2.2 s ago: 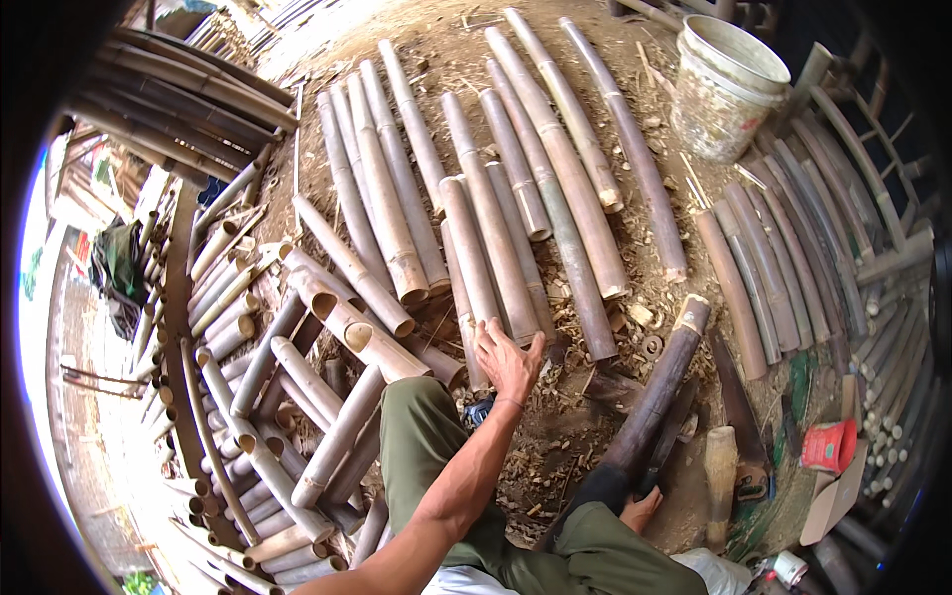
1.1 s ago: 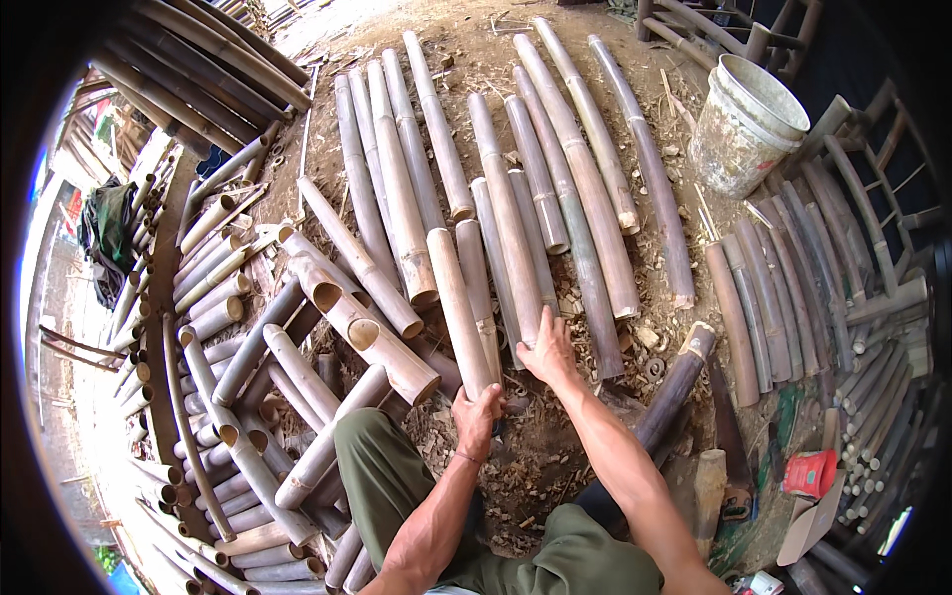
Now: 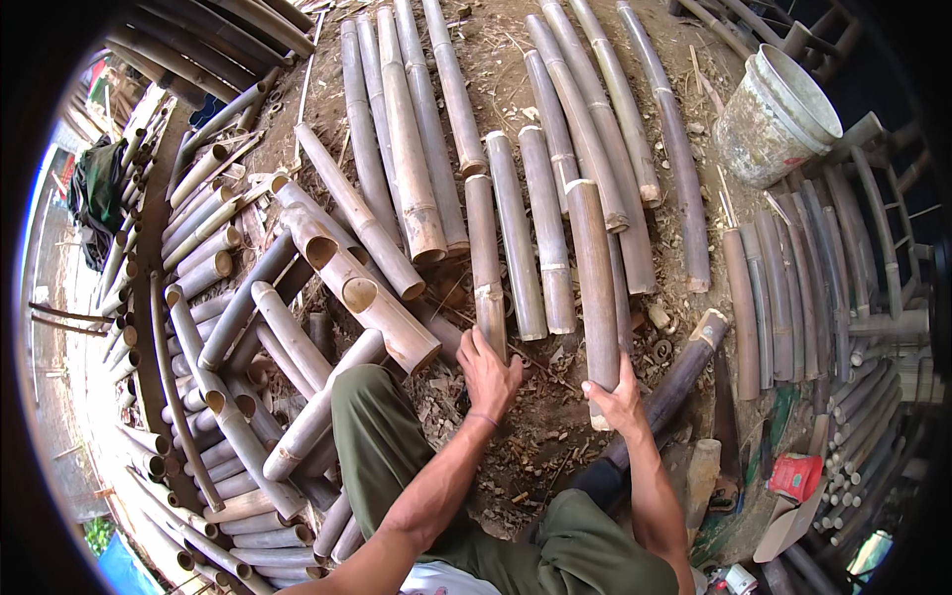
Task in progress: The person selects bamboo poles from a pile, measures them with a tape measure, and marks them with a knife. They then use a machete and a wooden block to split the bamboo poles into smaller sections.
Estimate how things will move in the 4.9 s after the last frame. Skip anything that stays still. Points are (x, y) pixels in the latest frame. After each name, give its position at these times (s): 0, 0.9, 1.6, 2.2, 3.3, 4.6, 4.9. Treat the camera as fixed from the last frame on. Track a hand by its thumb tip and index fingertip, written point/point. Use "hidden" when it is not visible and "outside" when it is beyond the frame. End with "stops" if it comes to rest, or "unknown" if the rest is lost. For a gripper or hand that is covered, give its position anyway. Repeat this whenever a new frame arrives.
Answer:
short tan bamboo pole: (597, 300) (643, 368) (688, 409) (648, 343) (569, 226) (572, 249) (572, 249)
short smooth bamboo pole: hidden hidden (354, 505) (344, 509) (572, 318) (495, 245) (495, 250)
short grey-brown bamboo pole: hidden hidden (373, 516) (353, 529) (632, 257) (536, 248) (552, 250)
left hand: (518, 355)/(474, 325) (546, 333)/(546, 302) (667, 444)/(668, 414) (399, 492)/(367, 460) (577, 352)/(676, 283) (482, 310)/(505, 312) (477, 312)/(494, 321)
right hand: (588, 383)/(609, 344) (608, 441)/(639, 413) (638, 495)/(663, 471) (646, 434)/(671, 397) (597, 347)/(610, 327) (552, 329)/(579, 305) (540, 334)/(552, 312)

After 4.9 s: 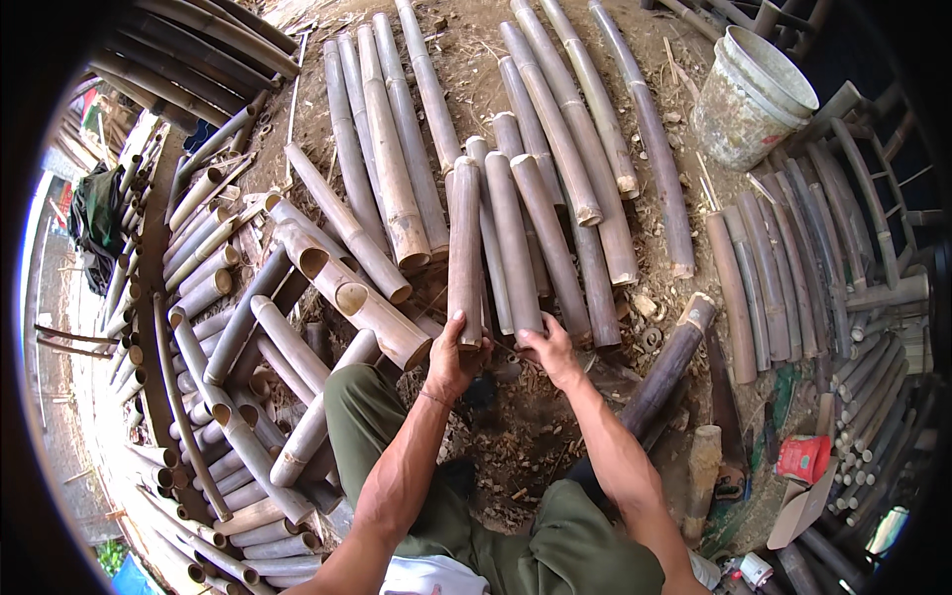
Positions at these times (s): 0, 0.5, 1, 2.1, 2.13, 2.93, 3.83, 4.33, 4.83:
short bamboo pole with a rough node: (449, 208) (449, 208) (440, 262) (500, 272) (497, 272) (719, 382) (699, 370) (789, 402) (739, 388)
short smooth bamboo pole: (466, 251) (497, 246) (512, 248) stops
short grey-brown bamboo pole: (515, 245) (555, 217) (560, 225) (590, 228) stops
left hand: (456, 313)/(474, 321) (531, 344)/(492, 309) (493, 338)/(456, 297) (480, 314)/(463, 306) (476, 313)/(467, 307) (580, 293)/(573, 287) (626, 315)/(602, 286) (652, 342)/(631, 323) (637, 368)/(621, 329)
right hand: (519, 330)/(532, 309) (574, 312)/(599, 286) (576, 327)/(596, 297) (519, 359)/(542, 340) (522, 364)/(545, 343) (532, 441)/(556, 395) (608, 470)/(644, 456) (557, 436)/(616, 396) (624, 469)/(661, 458)

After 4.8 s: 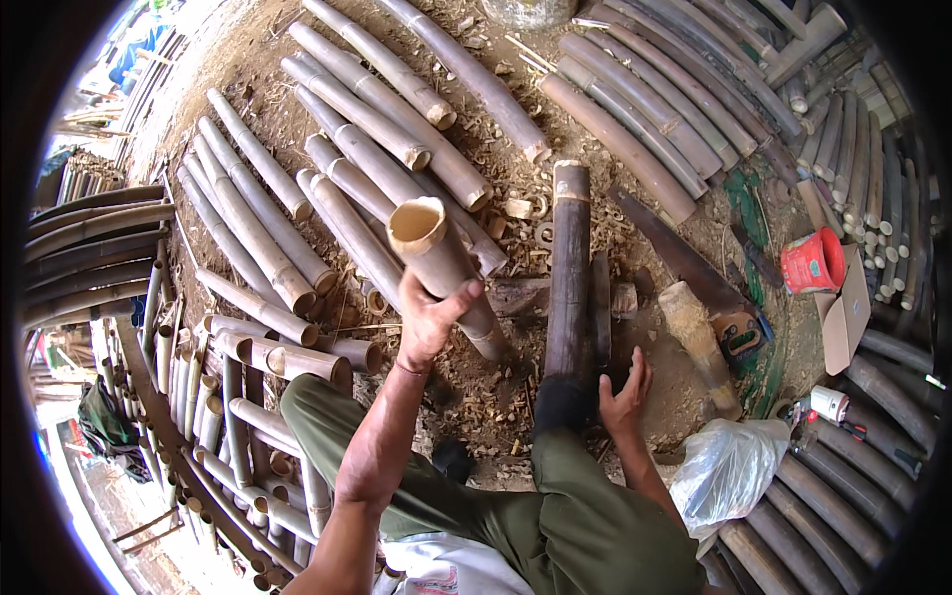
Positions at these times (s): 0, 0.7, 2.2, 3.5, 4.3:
short bamboo pole with a rough node: (451, 278) (438, 303) (445, 356) (429, 236) (324, 189)
machete with a wooden handle: (601, 323) (621, 341) (678, 300) (729, 300) (613, 294)
left hand: (482, 287)/(460, 255) (462, 304)/(421, 254) (493, 423)/(444, 248) (511, 290)/(551, 232) (455, 319)/(453, 281)
right hand: (604, 377)/(638, 348) (613, 401)/(633, 380) (663, 367)/(667, 351) (745, 365)/(758, 323) (587, 357)/(631, 305)

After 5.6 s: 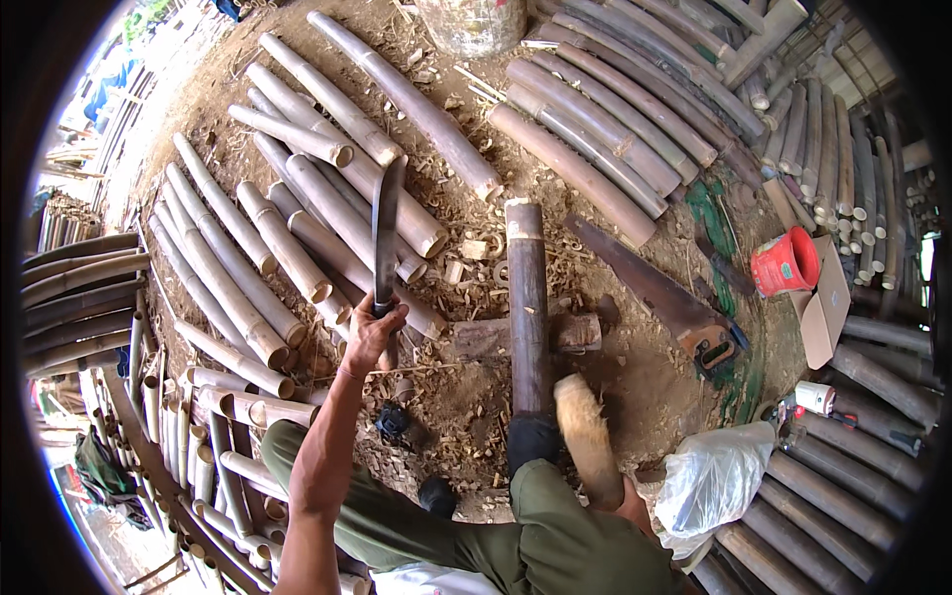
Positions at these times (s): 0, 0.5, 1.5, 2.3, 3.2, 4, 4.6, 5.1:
machete with a wooden handle: (384, 260) (344, 271) (306, 352) (458, 306) (471, 303) (468, 305) (465, 315) (475, 280)
frayed wooden mallet: (589, 440) (587, 434) (594, 429) (662, 406) (726, 295) (713, 218) (542, 268) (663, 238)
left hand: (408, 308)/(405, 298) (366, 312)/(337, 317) (345, 350)/(346, 354) (445, 314)/(417, 310) (449, 308)/(424, 307) (451, 311)/(415, 315) (453, 316)/(414, 318) (462, 285)/(417, 275)
right hand: (591, 507)/(618, 478) (595, 483)/(624, 451) (598, 478)/(624, 442) (639, 478)/(673, 436) (698, 394)/(690, 323) (628, 266)/(667, 214) (580, 340)/(603, 268) (626, 322)/(663, 260)

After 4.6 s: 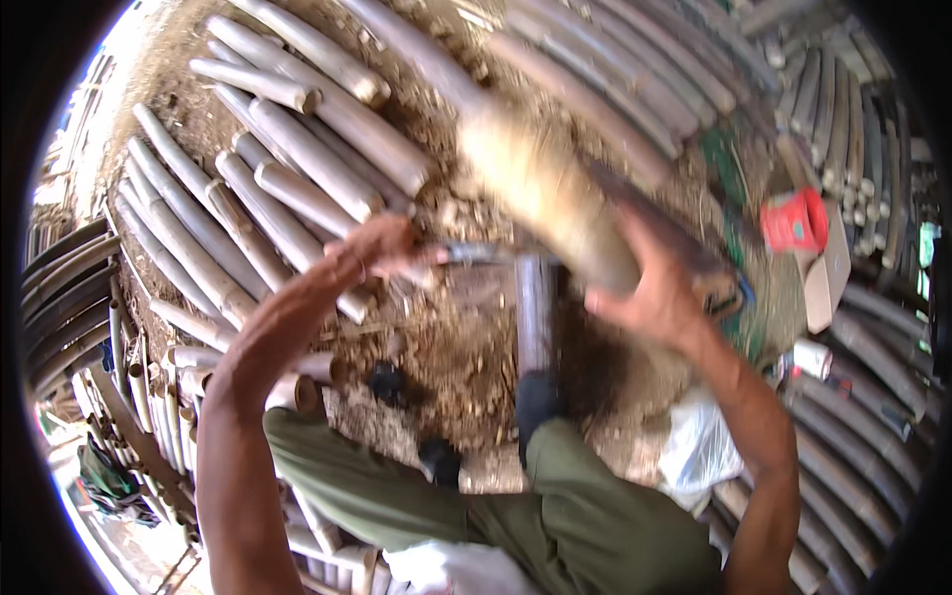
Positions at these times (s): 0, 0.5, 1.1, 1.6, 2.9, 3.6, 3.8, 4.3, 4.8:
machete with a wooden handle: (454, 254) (463, 216) (459, 310) (456, 301) (459, 290) (460, 303) (445, 213) (436, 294) (453, 245)
frayed wooden mallet: (547, 201) (688, 177) (676, 214) (548, 395) (561, 419) (569, 415) (628, 347) (706, 267) (651, 209)
small rectangular bamboo chip: hidden hidden hidden hidden hidden hidden (531, 260) (517, 379) (493, 350)
left hand: (441, 257)/(396, 261) (451, 222)/(398, 213) (413, 322)/(402, 315) (407, 306)/(394, 312) (415, 293)/(400, 294) (439, 317)/(405, 304) (408, 252)/(393, 252) (425, 293)/(386, 280) (429, 257)/(389, 255)
right hand: (596, 286)/(619, 204) (652, 270)/(688, 202) (658, 314)/(692, 242) (609, 346)/(594, 299) (607, 378)/(587, 334) (620, 439)/(622, 377) (643, 429)/(664, 357) (691, 369)/(699, 300) (626, 316)/(661, 226)

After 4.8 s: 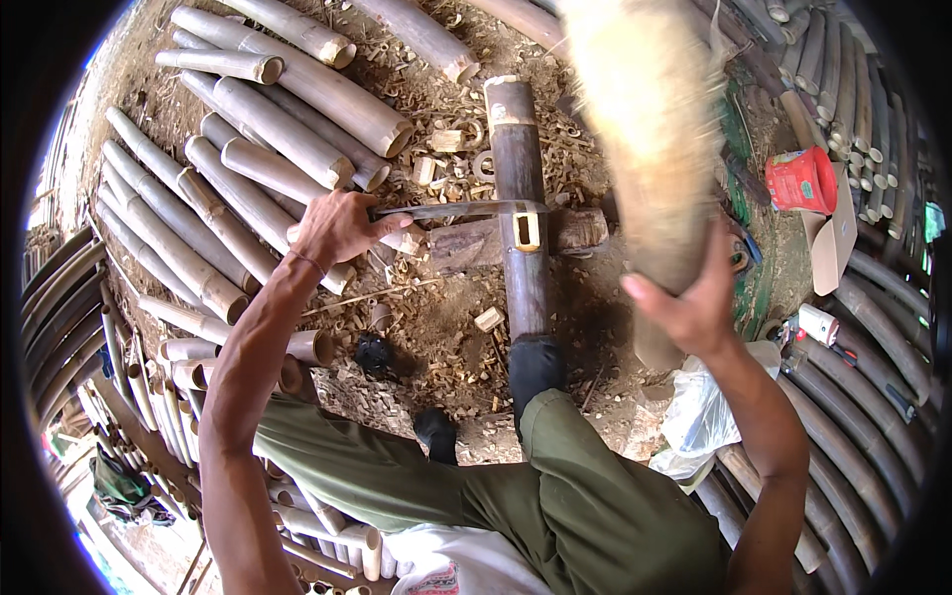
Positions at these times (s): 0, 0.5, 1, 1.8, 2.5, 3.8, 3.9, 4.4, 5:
machete with a wooden handle: (436, 210) (435, 226) (424, 273) (440, 251) (278, 105) (279, 117) stops
frayed wooden mallet: (659, 164) (540, 185) (654, 134) (565, 319) (629, 380) stops
dark-handled carving knife: hidden hidden hidden hidden hidden (619, 261) (620, 263) (526, 309) (572, 192)
left hand: (412, 224)/(372, 225) (413, 224)/(389, 223) (400, 273)/(381, 253) (389, 262)/(382, 247) (303, 136)/(275, 119) (588, 305)/(622, 304) (551, 266)/(615, 268) (531, 285)/(524, 322) (513, 230)/(543, 232)
right hand: (632, 285)/(671, 183) (597, 250)/(612, 162) (631, 227)/(675, 139) (612, 299)/(579, 268) (581, 422)/(611, 402) (647, 291)/(632, 247) (612, 274)/(598, 252) (518, 333)/(531, 298) (554, 251)/(560, 248)

